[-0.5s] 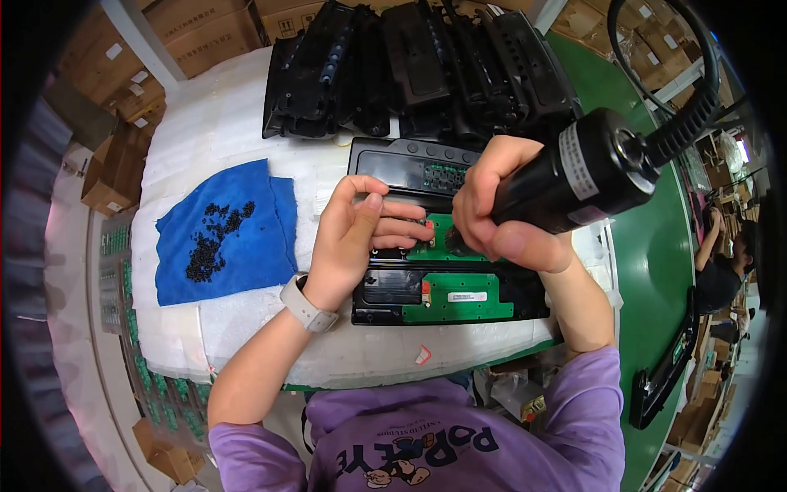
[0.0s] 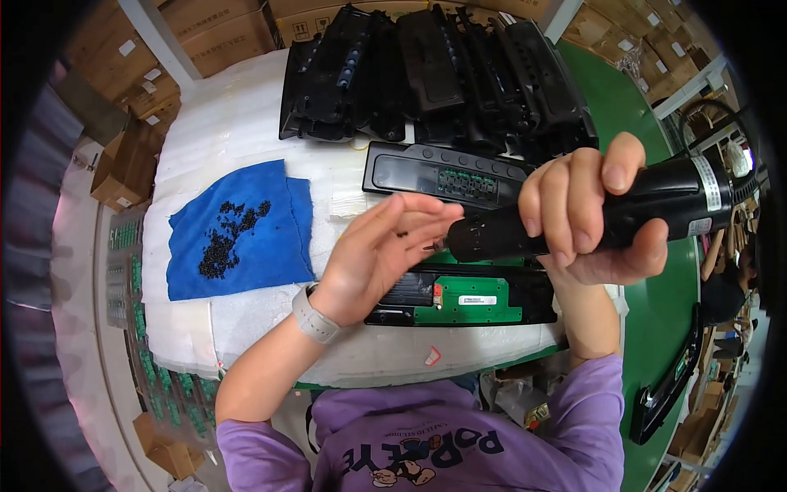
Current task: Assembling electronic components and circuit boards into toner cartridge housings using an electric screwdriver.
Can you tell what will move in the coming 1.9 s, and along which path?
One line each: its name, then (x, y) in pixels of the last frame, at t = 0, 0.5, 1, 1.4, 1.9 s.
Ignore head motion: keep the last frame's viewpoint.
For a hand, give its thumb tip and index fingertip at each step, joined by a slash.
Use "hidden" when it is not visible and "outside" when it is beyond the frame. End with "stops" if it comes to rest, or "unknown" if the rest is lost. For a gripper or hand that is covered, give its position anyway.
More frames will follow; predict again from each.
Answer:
black electric screwdriver: (590, 214) (604, 203) (613, 203) (613, 215) (618, 215)
small black screw: hidden (442, 234) (444, 234) (445, 240) (462, 235)
left hand: (399, 191)/(438, 203) (433, 232)/(439, 246) (430, 232)/(440, 234) (432, 235)/(441, 238) (450, 265)/(453, 265)
right hand: (672, 245)/(621, 178) (690, 207)/(645, 147) (697, 207)/(654, 146) (694, 236)/(649, 164) (696, 221)/(657, 156)

